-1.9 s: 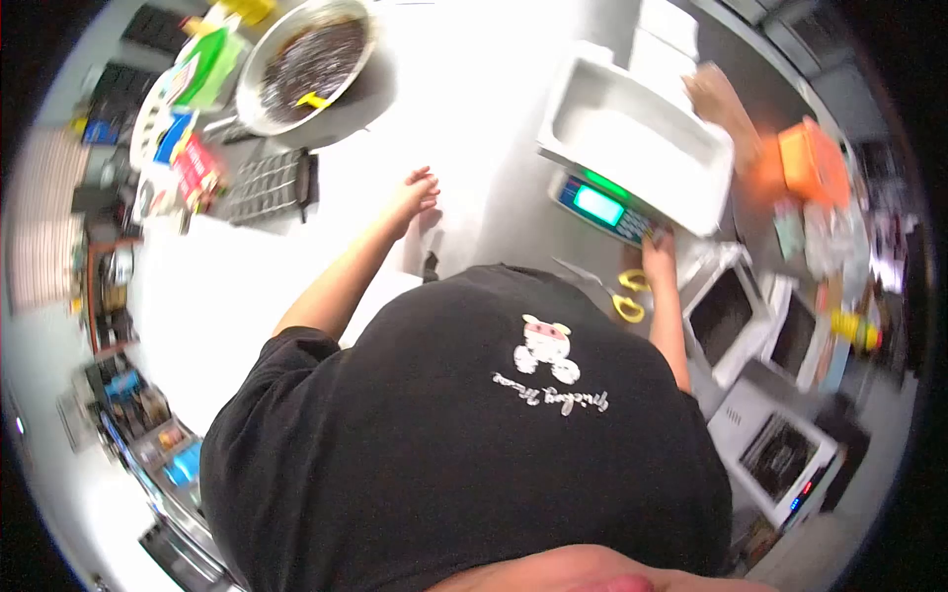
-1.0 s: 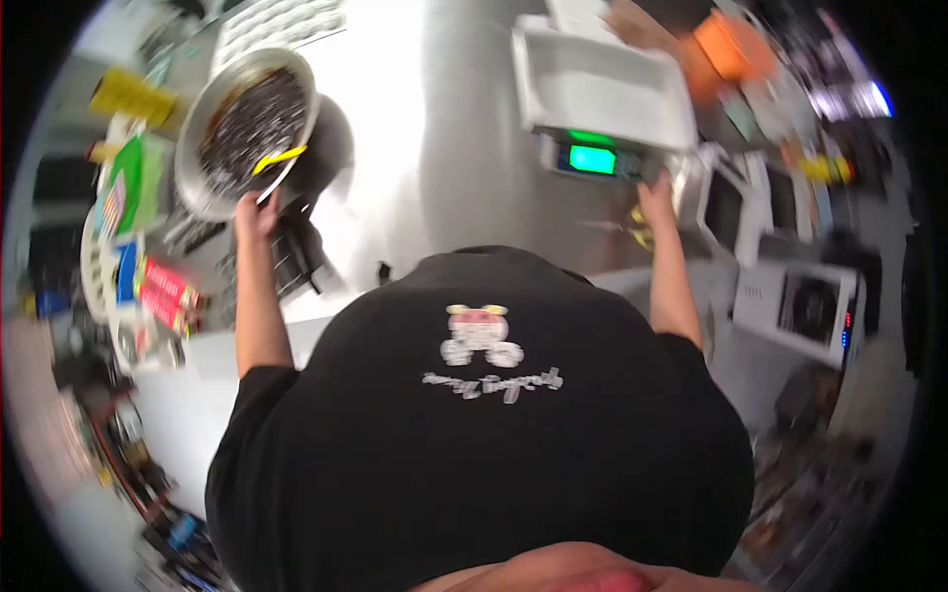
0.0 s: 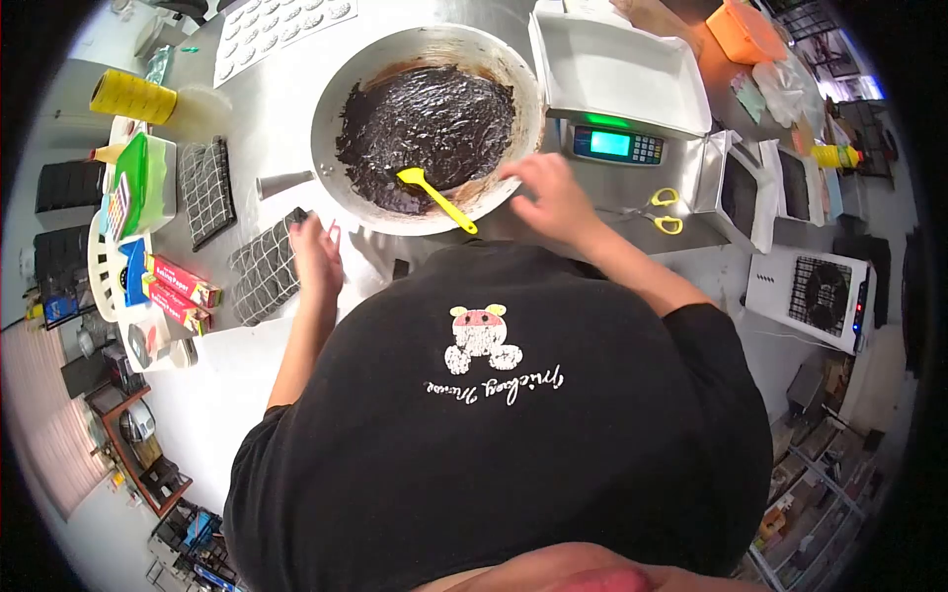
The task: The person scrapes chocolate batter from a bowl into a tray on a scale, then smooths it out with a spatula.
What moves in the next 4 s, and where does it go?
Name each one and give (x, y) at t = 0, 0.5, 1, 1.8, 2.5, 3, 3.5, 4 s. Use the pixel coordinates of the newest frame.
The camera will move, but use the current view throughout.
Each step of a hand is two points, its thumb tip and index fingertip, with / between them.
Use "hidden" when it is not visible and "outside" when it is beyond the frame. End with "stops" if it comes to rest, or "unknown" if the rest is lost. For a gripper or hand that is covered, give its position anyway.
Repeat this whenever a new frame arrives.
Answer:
large metal pan with handle: (428, 129) (430, 136) (386, 153) (369, 152) (358, 148) (358, 134) stops
yellow spatula: (437, 198) (417, 196) (396, 172) (423, 164) (306, 184) (319, 83) (388, 79) (375, 63)
left hand: (316, 218)/(295, 222) (261, 145)/(267, 153) (239, 163)/(238, 171) (243, 160)/(239, 170) (243, 130)/(240, 141) (244, 135)/(236, 137) (252, 141)/(240, 143) (254, 128)/(241, 128)
right hand: (520, 199)/(508, 174) (431, 236)/(430, 228) (431, 156)/(414, 155) (476, 141)/(459, 143) (294, 152)/(295, 150) (309, 49)/(313, 48) (401, 55)/(399, 54) (404, 31)/(401, 34)

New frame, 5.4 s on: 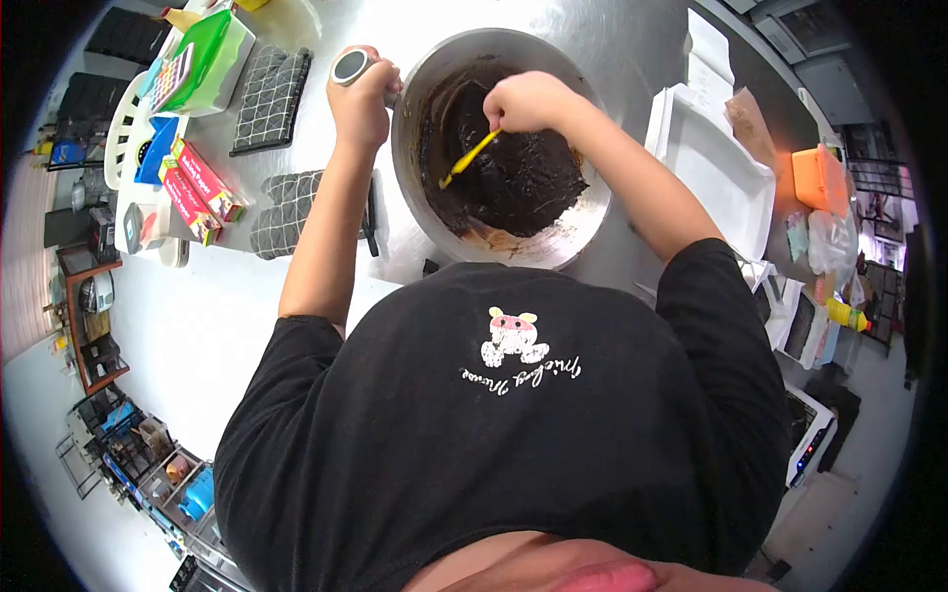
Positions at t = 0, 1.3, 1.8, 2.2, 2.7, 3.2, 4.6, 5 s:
large metal pan with handle: hidden (500, 152) (502, 153) (505, 146) (458, 143) (463, 144) (456, 154) (457, 154)
yellow spatula: (471, 155) (485, 156) (430, 139) (492, 73) (502, 53) (506, 51) (440, 106) (418, 161)
right hand: (507, 124)/(499, 126) (507, 114)/(503, 116) (435, 100)/(438, 101) (517, 45)/(516, 44) (551, 37)/(542, 38) (553, 37)/(547, 36) (486, 86)/(475, 84) (450, 129)/(440, 129)

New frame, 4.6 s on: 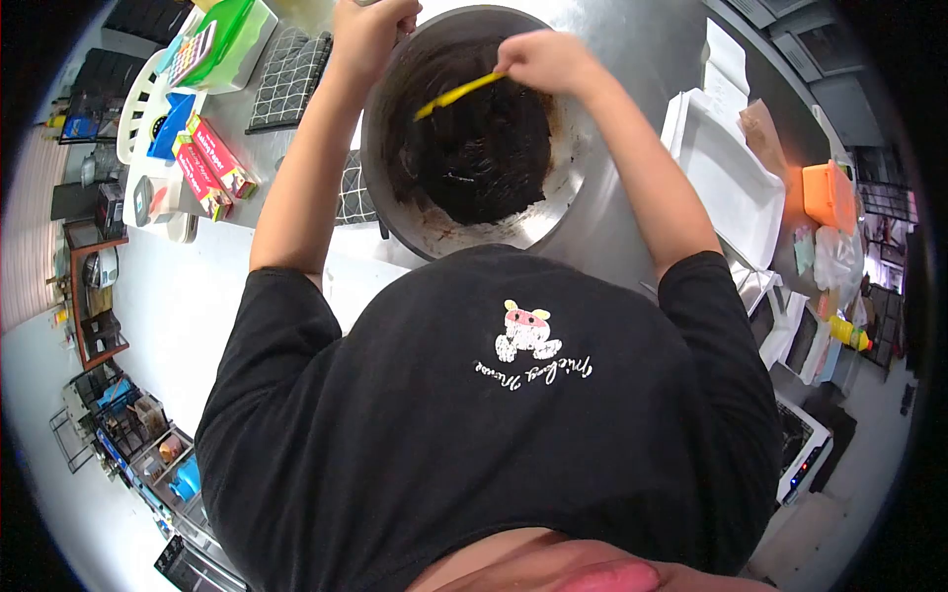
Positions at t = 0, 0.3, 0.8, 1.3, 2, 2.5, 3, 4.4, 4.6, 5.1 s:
large metal pan with handle: (476, 135) (476, 136) (487, 145) (514, 140) (802, 120) (864, 196) (868, 216) (880, 243) (875, 242) (882, 252)
yellow spatula: (461, 92) (436, 144) (596, 109) (638, 161) (826, 139) (851, 141) (807, 188) (800, 174) (775, 183) (860, 187)
left hand: (405, 2)/(402, 10) (405, 4)/(402, 14) (407, 0)/outside outside unknown
right hand: (506, 75)/(496, 73) (469, 115)/(459, 114) (665, 111)/(657, 107) (688, 192)/(679, 176) (844, 184)/(843, 168) (864, 182)/(862, 174) (823, 205)/(819, 198) (816, 204)/(812, 195) (790, 212)/(787, 204) (862, 210)/(863, 203)

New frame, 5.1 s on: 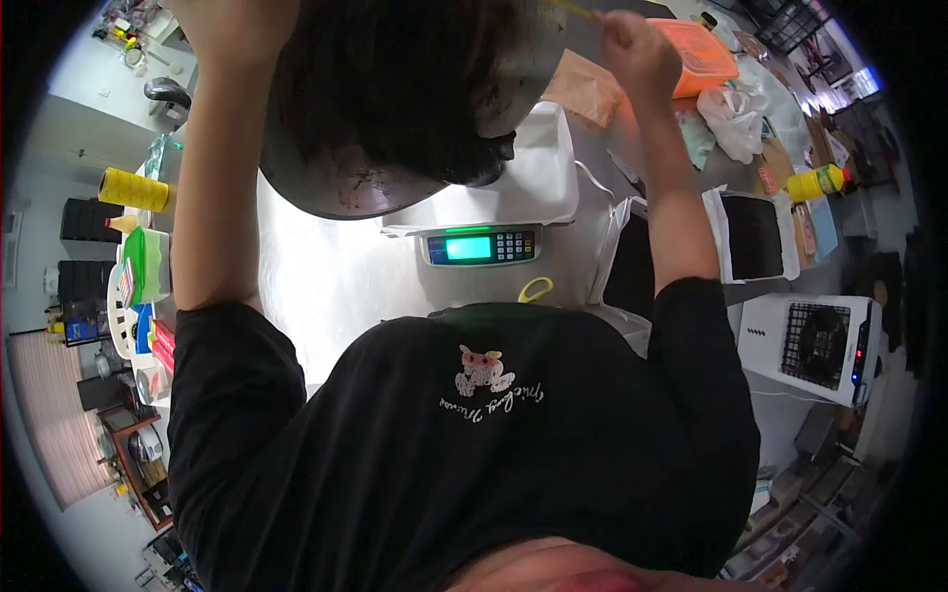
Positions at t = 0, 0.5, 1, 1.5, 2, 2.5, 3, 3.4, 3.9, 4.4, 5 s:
large metal pan with handle: (407, 81) (402, 81) (411, 85) (404, 82) (393, 89) (374, 94) (382, 101) (371, 106) (372, 109) (372, 110) (354, 147)
yellow spatula: (572, 7) (497, 94) (504, 92) (524, 111) (506, 150) (539, 114) (515, 121) (540, 118) (517, 133) (502, 152) (542, 130)
left hand: outside outside outside outside outside outside outside outside outside outside/(156, 18) outside/(179, 33)
right hand: (607, 27)/(601, 18) (550, 96)/(539, 87) (544, 92)/(534, 86) (572, 115)/(562, 112) (543, 142)/(536, 142) (592, 118)/(585, 113) (557, 128)/(552, 124) (591, 126)/(585, 118) (563, 136)/(558, 130) (545, 144)/(536, 143) (589, 139)/(583, 130)

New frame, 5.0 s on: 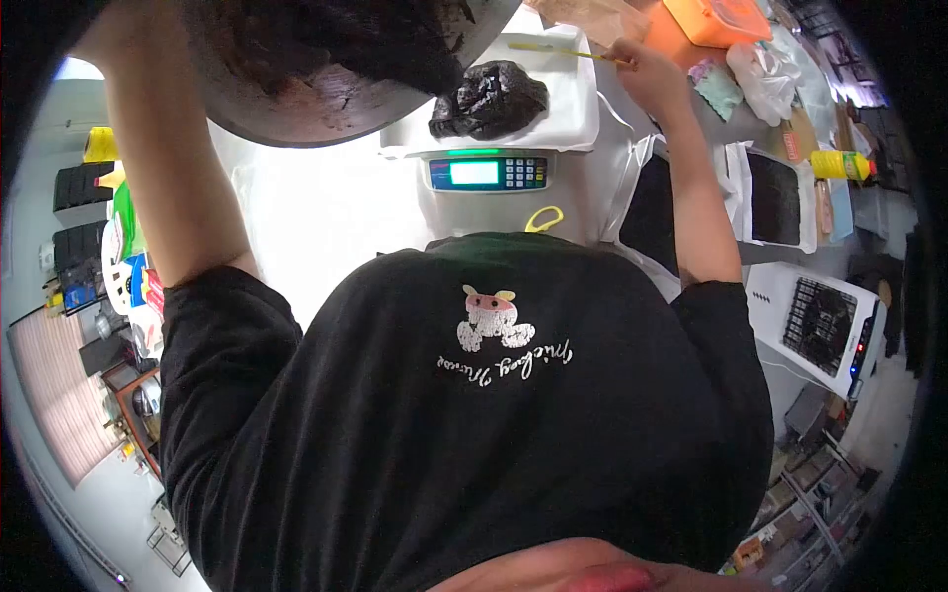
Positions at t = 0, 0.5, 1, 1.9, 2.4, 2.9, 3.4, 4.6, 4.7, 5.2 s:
large metal pan with handle: (341, 41) outside outside outside outside outside outside outside outside outside
yellow spatula: (563, 50) hidden outside outside (468, 7) (486, 8) outside (498, 74) (503, 82) (544, 31)

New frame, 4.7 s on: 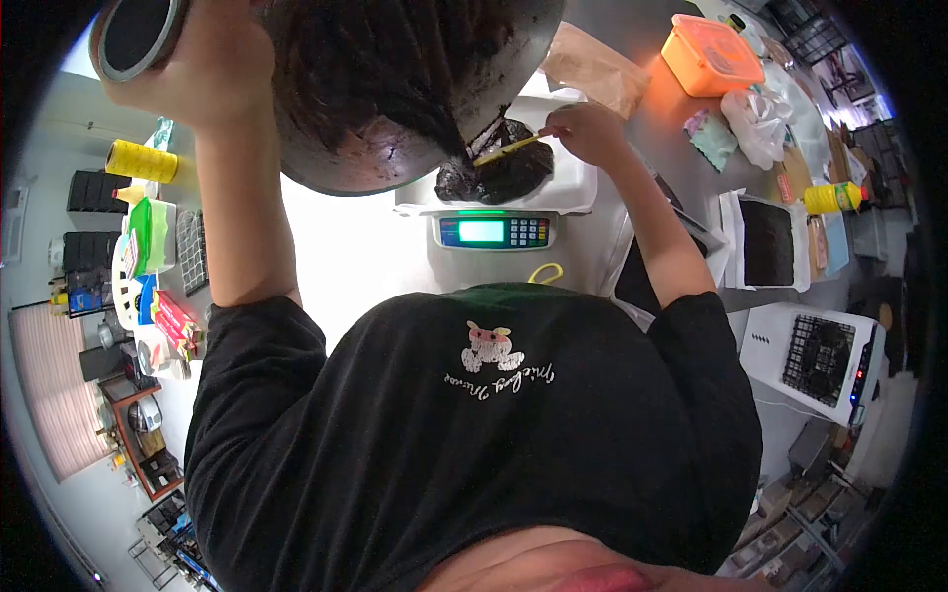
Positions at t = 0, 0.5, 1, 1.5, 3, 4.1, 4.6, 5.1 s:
large metal pan with handle: (406, 67) (385, 71) (382, 71) (364, 127) (421, 44) (414, 55) (425, 61) (420, 61)
yellow spatula: (510, 148) (548, 97) (495, 130) (529, 132) outside (384, 18) (385, 4) (387, 44)
left hand: outside outside/(198, 0) outside outside/(146, 9) outside outside outside outside
right hand: (554, 132)/(549, 130) (594, 101)/(584, 95) (535, 124)/(529, 123) (573, 125)/(563, 122) outside outside outside (460, 19)/(446, 8)

